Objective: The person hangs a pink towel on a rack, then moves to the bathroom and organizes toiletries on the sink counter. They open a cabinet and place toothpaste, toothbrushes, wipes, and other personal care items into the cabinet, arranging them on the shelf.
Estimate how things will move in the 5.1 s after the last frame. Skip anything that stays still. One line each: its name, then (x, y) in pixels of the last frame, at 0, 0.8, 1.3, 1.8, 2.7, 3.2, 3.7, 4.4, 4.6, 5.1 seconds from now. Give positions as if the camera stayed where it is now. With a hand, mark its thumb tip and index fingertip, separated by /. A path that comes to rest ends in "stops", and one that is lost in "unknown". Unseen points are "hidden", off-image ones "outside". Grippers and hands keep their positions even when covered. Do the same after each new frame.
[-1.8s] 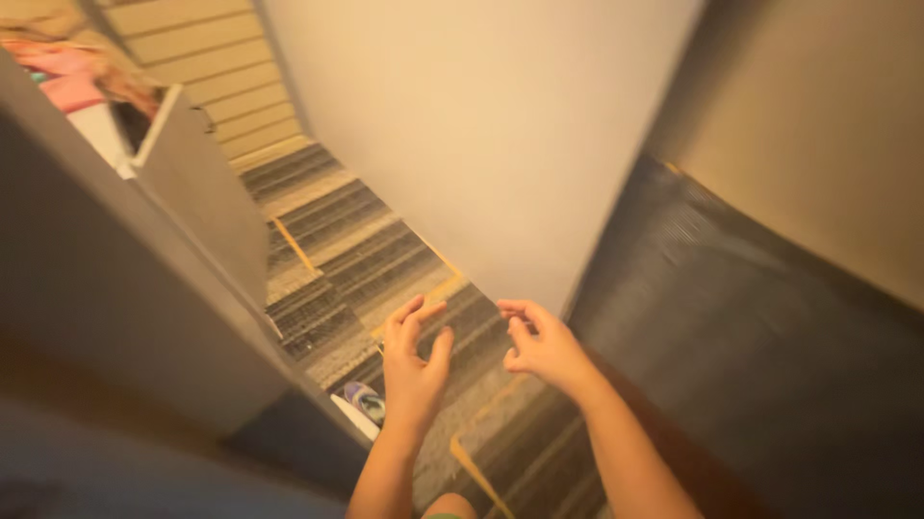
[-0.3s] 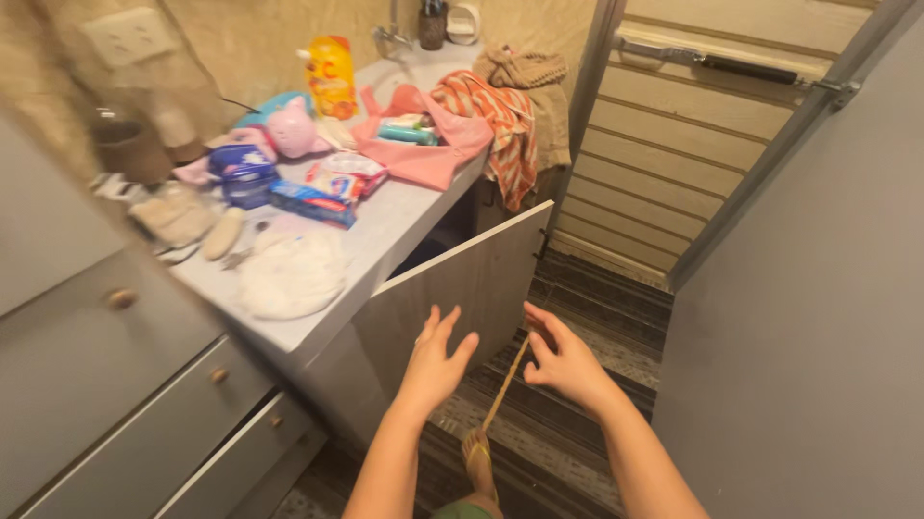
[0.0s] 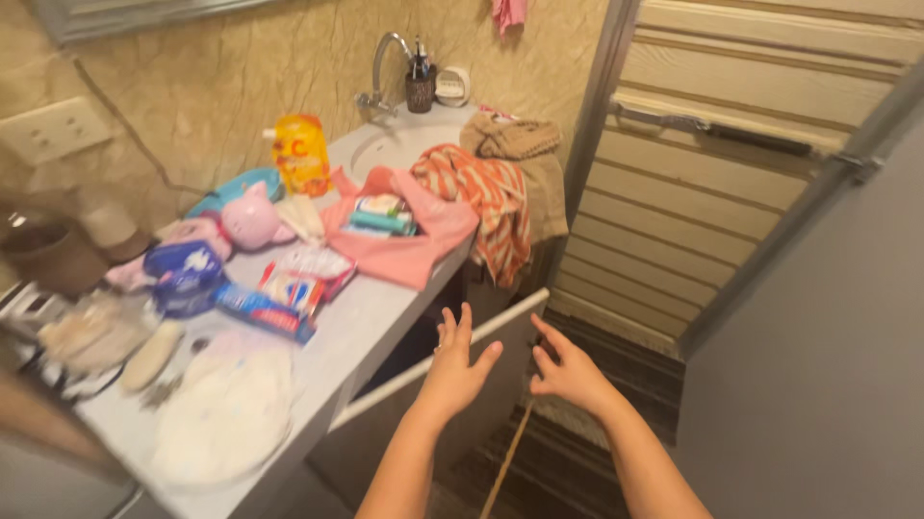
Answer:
beige towel: (523, 166) (523, 166) (522, 165) (609, 64) (613, 137) (655, 56) (628, 108) (534, 116) (513, 130) (513, 130)
orange striped towel: (479, 202) (479, 202) (486, 182) (493, 173) (513, 154) (513, 154) (513, 154) (511, 152) (504, 163) (513, 163)
left hand: (498, 349)/(461, 307) (645, 118)/(654, 107) (530, 177)/(493, 157) (535, 174)/(499, 147) (581, 62)/(594, 66) (611, 35)/(636, 28) (572, 178)/(560, 183) (498, 155)/(476, 151) (502, 160)/(459, 140) (502, 136)/(481, 143)
right hand: (531, 354)/(527, 319) (569, 170)/(557, 167) (539, 158)/(530, 142) outside (647, 199)/(627, 165) (588, 174)/(575, 174) (602, 111)/(587, 116) (539, 149)/(533, 146) (545, 172)/(540, 174) (537, 175)/(520, 183)

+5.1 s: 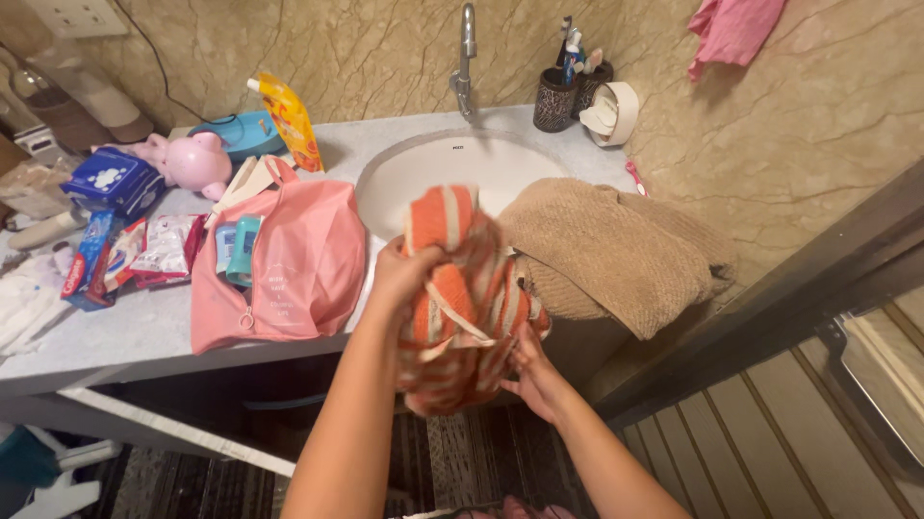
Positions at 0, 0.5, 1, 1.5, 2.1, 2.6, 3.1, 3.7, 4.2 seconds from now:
orange striped towel: (462, 300) (498, 336) (688, 251) (518, 380) (699, 232) (678, 267) (666, 254) (666, 254) hidden
left hand: (444, 256)/(434, 240) (468, 326)/(458, 301) (519, 327)/(511, 307) (466, 335)/(503, 329) (615, 223)/(572, 192) (605, 279)/(583, 253) (435, 304)/(429, 265) outside outside
right hand: (517, 337)/(521, 320) (515, 282)/(502, 248) (541, 357)/(544, 308) (549, 410)/(559, 361) (715, 207)/(755, 126) (623, 258)/(644, 212) (462, 289)/(483, 223) (140, 463)/(141, 403) (165, 416)/(170, 365)

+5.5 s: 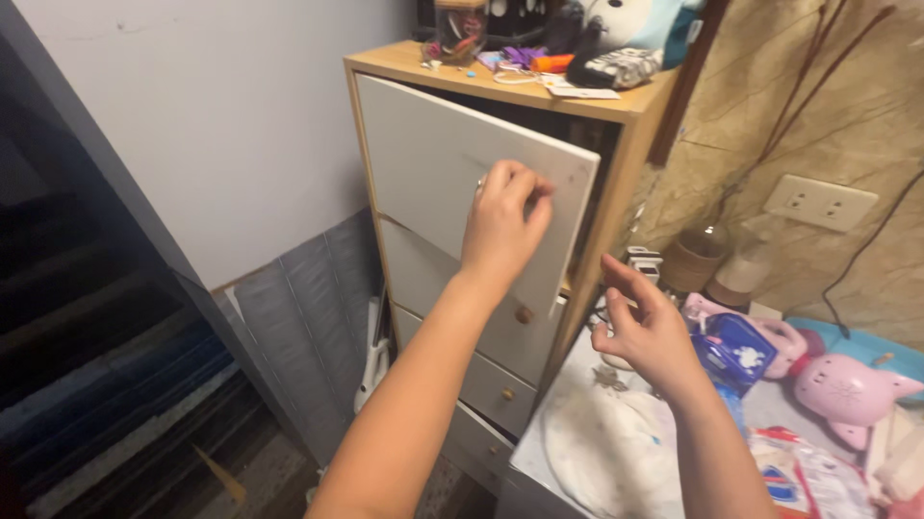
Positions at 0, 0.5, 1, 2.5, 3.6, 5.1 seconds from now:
white cabinet door with red inner side: (469, 195) (293, 227) (259, 219) stops
clear plastic organizer tray: hidden (456, 198) (456, 198) (456, 198) (460, 197) (491, 212)
left hand: (543, 204)/(543, 193) (238, 279)/(229, 247) (268, 272)/(176, 250) (484, 197)/(505, 166) (472, 222)/(454, 198) (555, 143)/(560, 143)
right hand: (603, 301)/(600, 264) (541, 302)/(546, 272) (553, 310)/(560, 283) (511, 284)/(511, 266) (517, 273)/(516, 262) (544, 311)/(546, 301)

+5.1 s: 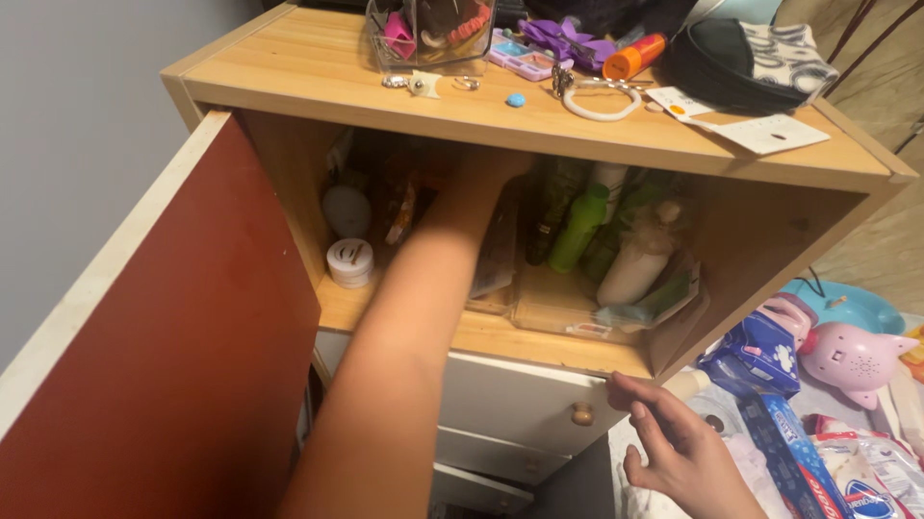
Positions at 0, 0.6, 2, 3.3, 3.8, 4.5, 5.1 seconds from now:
Colgate toothpaste box: (791, 458) (791, 458) (791, 458) (790, 459) (824, 496) outside (678, 414)
clear plastic organizer tray: (484, 267) (453, 262) (455, 276) stops
left hand: (519, 136)/(521, 132) (473, 317)/(464, 289) (649, 322)/(642, 297) (789, 469)/(751, 415) (840, 444)/(789, 394) (803, 518)/(733, 425) (520, 332)/(512, 293)
right hand: (631, 413)/(613, 387) (590, 406)/(563, 375) (685, 462)/(663, 425) (817, 518)/(833, 469) outside outside/(769, 486) outside/(693, 452)

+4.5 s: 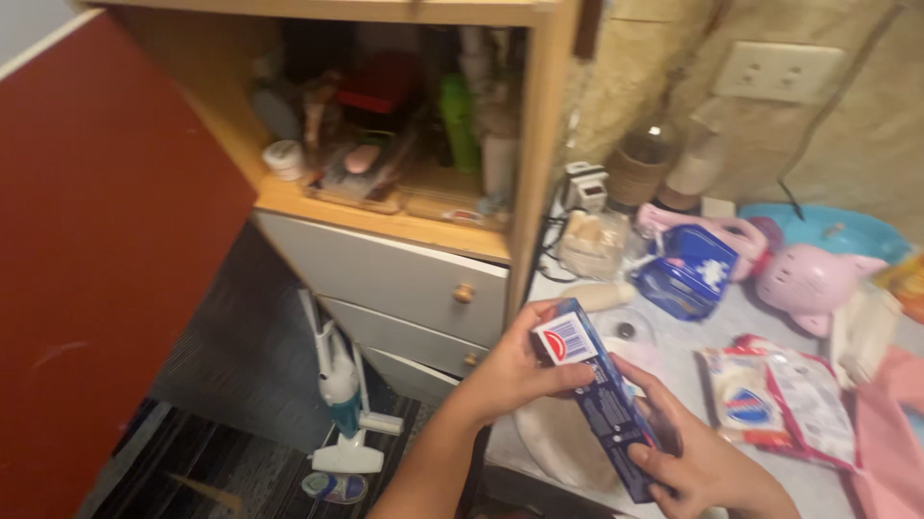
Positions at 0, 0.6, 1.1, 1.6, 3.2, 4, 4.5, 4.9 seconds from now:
Colgate toothpaste box: (599, 396) (543, 302) (587, 329) (621, 363) (636, 317) (559, 317) (638, 376) (629, 370)
pink zippered toiletry bag: (892, 432) (892, 432) (892, 432) (892, 432) (892, 432) (892, 432) (892, 432) outside
red toothbrush pack: hidden (376, 170) (371, 140) (382, 153) (364, 154) hidden hidden hidden
left hand: (582, 370)/(568, 304) (365, 203)/(355, 168) (361, 164)/(351, 159) (377, 177)/(362, 137) (446, 255)/(448, 251) (391, 176)/(372, 167) (647, 415)/(666, 380) outside/(915, 493)
right hand: (631, 453)/(609, 366) (547, 403)/(547, 332) (604, 423)/(606, 348) (639, 448)/(650, 381) (686, 419)/(716, 355) (587, 416)/(615, 351) (665, 445)/(676, 412) outside

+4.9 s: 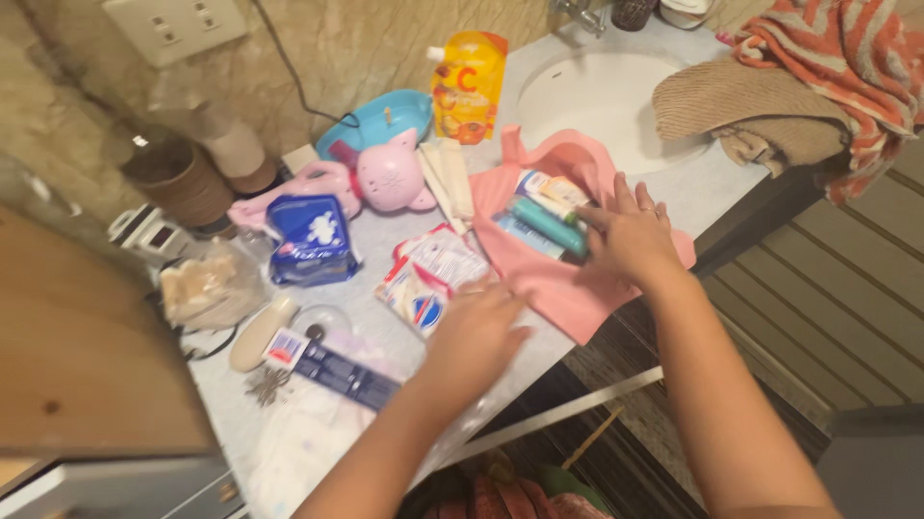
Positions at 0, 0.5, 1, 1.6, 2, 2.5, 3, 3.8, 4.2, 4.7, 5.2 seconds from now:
pink zippered toiletry bag: (577, 231) (591, 216) (584, 225) (607, 233) (593, 235) (595, 245) (599, 240) (612, 244) stops
slim white box: (453, 180) (453, 180) (453, 180) (453, 180) (453, 180) (453, 180) (453, 180) (476, 138) (477, 151) (480, 172) (421, 245)
slim white box: (436, 187) (436, 187) (436, 187) (436, 187) (436, 187) (436, 187) (436, 187) (436, 187) (444, 179) (451, 208) (398, 273)
left hand: (522, 336)/(524, 294) (572, 287)/(578, 273) (551, 316)/(558, 300) (582, 324)/(569, 318) (555, 315)/(562, 312) (556, 367)/(553, 343) (497, 300)/(492, 279) (467, 288)/(462, 261) (464, 290)/(468, 267) (442, 241)/(442, 225) (382, 279)/(393, 260)
right hand: (594, 236)/(583, 204) (642, 240)/(632, 198) (606, 245)/(597, 201) (689, 249)/(663, 193) (653, 236)/(626, 198) (627, 296)/(606, 275) (610, 248)/(595, 227) (469, 193)/(479, 151) (448, 223)/(467, 189) (483, 233)/(484, 202) (440, 287)/(422, 246)

